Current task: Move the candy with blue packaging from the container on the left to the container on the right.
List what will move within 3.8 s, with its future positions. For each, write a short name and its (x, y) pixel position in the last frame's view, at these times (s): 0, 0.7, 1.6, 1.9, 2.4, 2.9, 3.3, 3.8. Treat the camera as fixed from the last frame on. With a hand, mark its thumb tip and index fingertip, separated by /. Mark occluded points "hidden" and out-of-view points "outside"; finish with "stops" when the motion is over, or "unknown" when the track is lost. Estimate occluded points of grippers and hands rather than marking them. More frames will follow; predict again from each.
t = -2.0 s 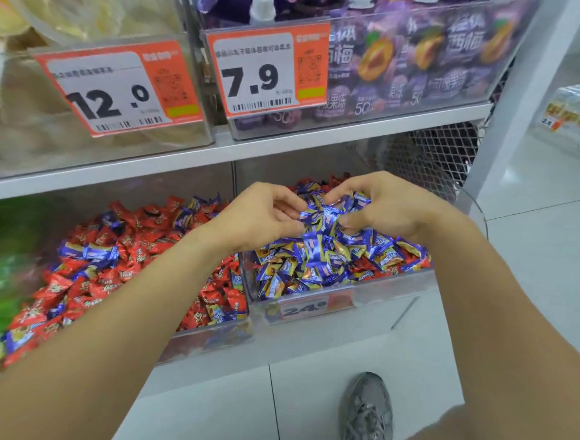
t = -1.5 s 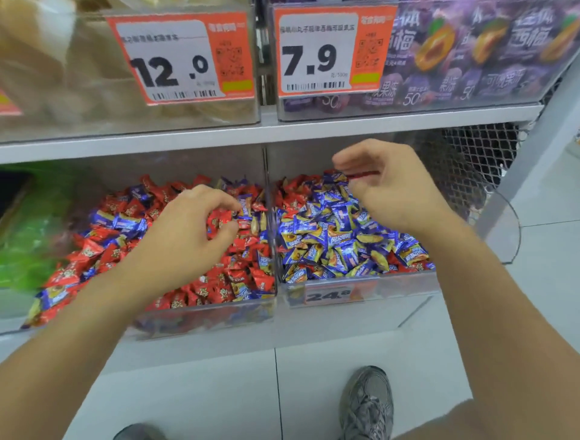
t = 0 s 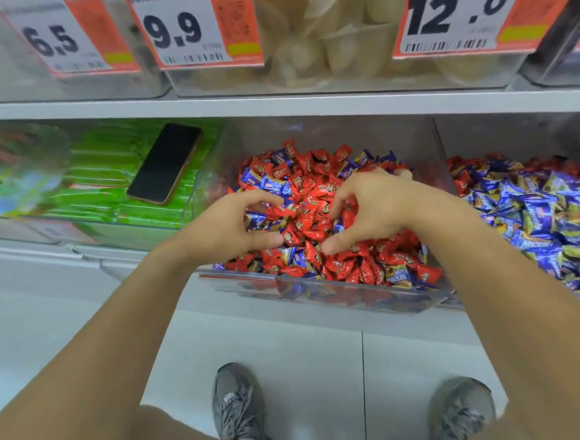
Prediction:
bunch of blue-wrapped candies: hidden (241, 209) (251, 229) (251, 225) (260, 220) (264, 208) (244, 239) (248, 248)
bunch of blue-wrapped candies: hidden hidden (292, 224) (306, 213) (320, 213) (306, 217) (293, 237) (300, 242)
left hand: (287, 242)/(289, 202) (260, 223)/(261, 190) (239, 239)/(263, 229) (262, 236)/(261, 227) (272, 229)/(289, 217) (276, 214)/(247, 228) (253, 251)/(252, 246) (253, 260)/(248, 244)
right hand: (319, 252)/(331, 220) (299, 245)/(289, 217) (285, 235)/(310, 231) (299, 221)/(327, 222) (317, 218)/(315, 200) (299, 222)/(294, 223) (280, 249)/(295, 245) (281, 253)/(286, 239)

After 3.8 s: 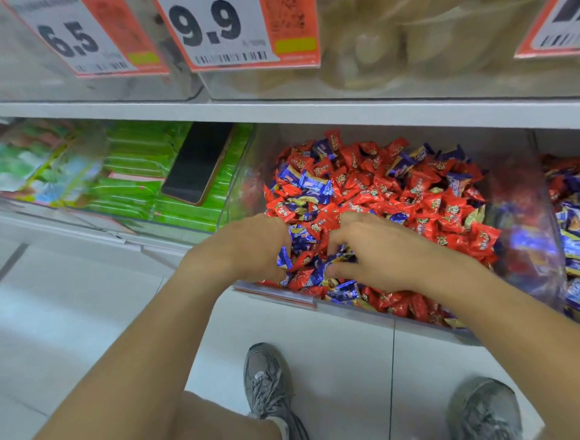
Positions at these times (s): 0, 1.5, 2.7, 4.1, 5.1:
bunch of blue-wrapped candies: (284, 258) (314, 258) (316, 229) hidden hidden
bunch of blue-wrapped candies: (341, 257) (365, 271) (389, 232) hidden hidden
left hand: (288, 271)/(284, 253) (317, 275)/(313, 270) (323, 232)/(311, 235) (362, 247)/(369, 236) (350, 259)/(353, 228)
right hand: (319, 269)/(325, 250) (344, 290)/(349, 275) (371, 235)/(389, 247) (400, 263)/(382, 242) (385, 258)/(373, 223)

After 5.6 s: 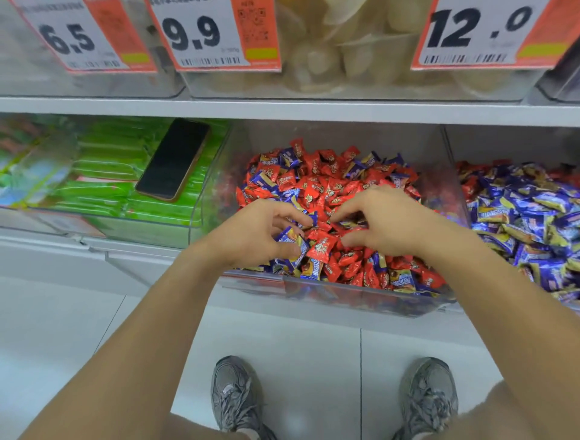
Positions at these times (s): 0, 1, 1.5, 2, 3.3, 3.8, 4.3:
bunch of blue-wrapped candies: (290, 238) (294, 200) (307, 213) (287, 197) (287, 205) (274, 206) (301, 197)
bunch of blue-wrapped candies: hidden (388, 181) (371, 188) (373, 196) (335, 208) (324, 241) (362, 200)
left hand: (300, 251)/(313, 225) (303, 211)/(306, 202) (321, 221)/(310, 214) (300, 184)/(293, 192) (297, 220)/(282, 198) (288, 224)/(275, 204) (323, 210)/(313, 202)
right hand: (339, 241)/(327, 218) (393, 179)/(367, 182) (364, 181)/(374, 197) (359, 201)/(368, 199) (327, 220)/(317, 209) (306, 260)/(317, 240) (345, 216)/(355, 203)

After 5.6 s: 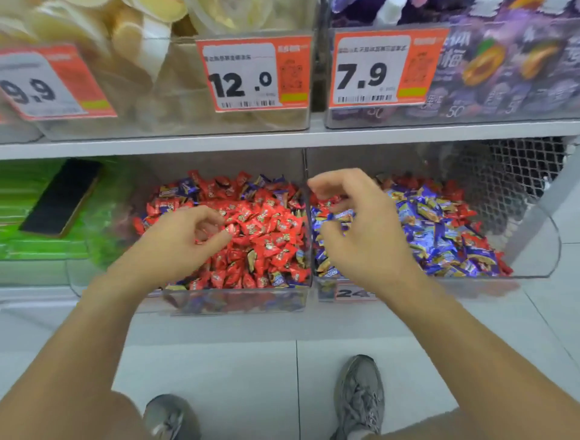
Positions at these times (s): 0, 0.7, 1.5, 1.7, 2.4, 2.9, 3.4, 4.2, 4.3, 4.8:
bunch of blue-wrapped candies: hidden hidden (140, 260) (142, 259) (166, 249) (147, 265) (156, 279) (154, 253) (153, 247) (159, 232)
bunch of blue-wrapped candies: hidden hidden (180, 239) (183, 222) (184, 264) (208, 231) (226, 203) (187, 264) (188, 255) (200, 228)
left hand: (231, 238)/(226, 225) (163, 279)/(161, 264) (154, 270)/(160, 249) (150, 269)/(164, 239) (163, 246)/(158, 247) (137, 264)/(162, 263) (162, 290)/(145, 278) (161, 260)/(145, 259) (161, 254)/(149, 255) (169, 227)/(163, 239)
right hand: (336, 225)/(310, 186) (172, 278)/(170, 260) (173, 249)/(185, 240) (174, 228)/(166, 218) (165, 279)/(161, 271) (189, 234)/(187, 225) (201, 217)/(206, 207) (175, 285)/(177, 274) (177, 272)/(182, 266) (189, 235)/(182, 232)

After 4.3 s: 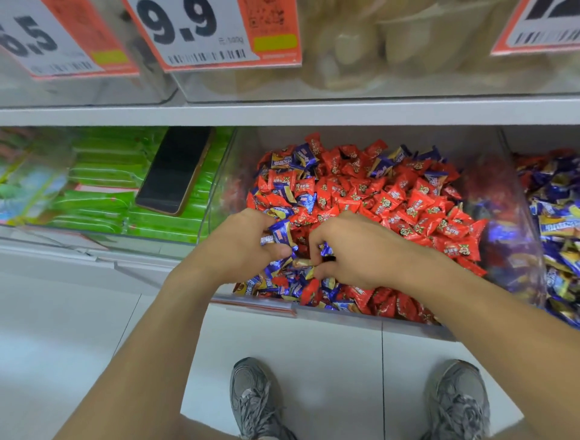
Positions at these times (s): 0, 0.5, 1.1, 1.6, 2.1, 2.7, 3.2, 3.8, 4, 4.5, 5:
bunch of blue-wrapped candies: (279, 236) (295, 223) (559, 170) hidden hidden hidden hidden hidden hidden hidden hidden
bunch of blue-wrapped candies: (323, 253) (353, 227) outside hidden hidden hidden hidden hidden hidden hidden hidden
handful of red and blue candies: hidden hidden hidden hidden hidden (320, 275) (313, 272) (386, 203) (401, 208) hidden hidden
bunch of blue-wrapped candies: hidden hidden hidden hidden hidden hidden hidden (354, 206) (355, 207) (321, 208) (312, 230)
bunch of blue-wrapped candies: hidden hidden hidden hidden hidden hidden hidden hidden hidden (398, 253) (400, 204)
left hand: (291, 247)/(272, 243) (309, 219)/(298, 232) outside/(546, 174) outside (342, 276)/(330, 263) (303, 292)/(300, 264) (310, 296)/(309, 258) (369, 223)/(363, 197) (372, 218)/(369, 200) (337, 207)/(329, 217) (323, 238)/(320, 231)
right hand: (310, 273)/(316, 266) (338, 235)/(327, 229) outside outside (384, 255)/(371, 237) (335, 304)/(310, 255) (324, 307)/(304, 253) (394, 215)/(385, 192) (394, 229)/(387, 188) (384, 269)/(380, 240) (385, 214)/(380, 197)

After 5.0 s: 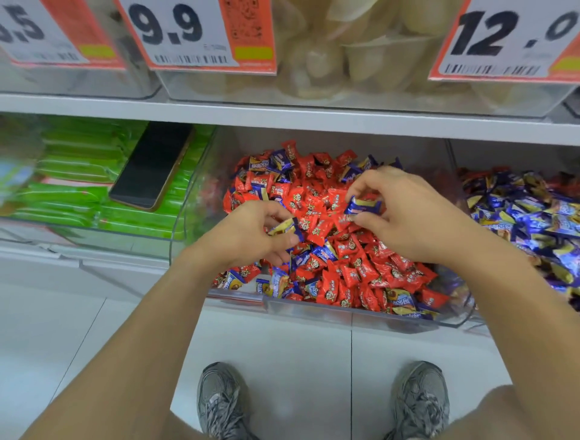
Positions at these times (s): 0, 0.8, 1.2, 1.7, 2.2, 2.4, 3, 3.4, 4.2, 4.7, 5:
bunch of blue-wrapped candies: (285, 229) (265, 244) (260, 257) (262, 225) (279, 221) (283, 241) (269, 247) (268, 246) (273, 228) (301, 211) (458, 225)
bunch of blue-wrapped candies: (364, 206) (369, 216) (344, 215) (343, 219) (332, 208) (330, 226) (312, 250) (315, 254) (325, 216) (358, 210) outside
left hand: (295, 236)/(292, 230) (282, 257)/(259, 254) (269, 283)/(249, 264) (266, 220)/(249, 243) (285, 239)/(292, 229) (306, 258)/(295, 256) (281, 272)/(273, 240) (279, 270)/(268, 250) (291, 232)/(276, 228) (321, 212)/(293, 211) (488, 231)/(454, 219)
right hand: (351, 215)/(347, 199) (342, 253)/(350, 235) (323, 225)/(334, 218) (325, 219)/(316, 216) (327, 197)/(329, 208) (325, 210)/(305, 213) (295, 262)/(306, 249) (300, 270)/(307, 255) (302, 226)/(315, 222) (343, 192)/(349, 214) (560, 199)/(562, 227)

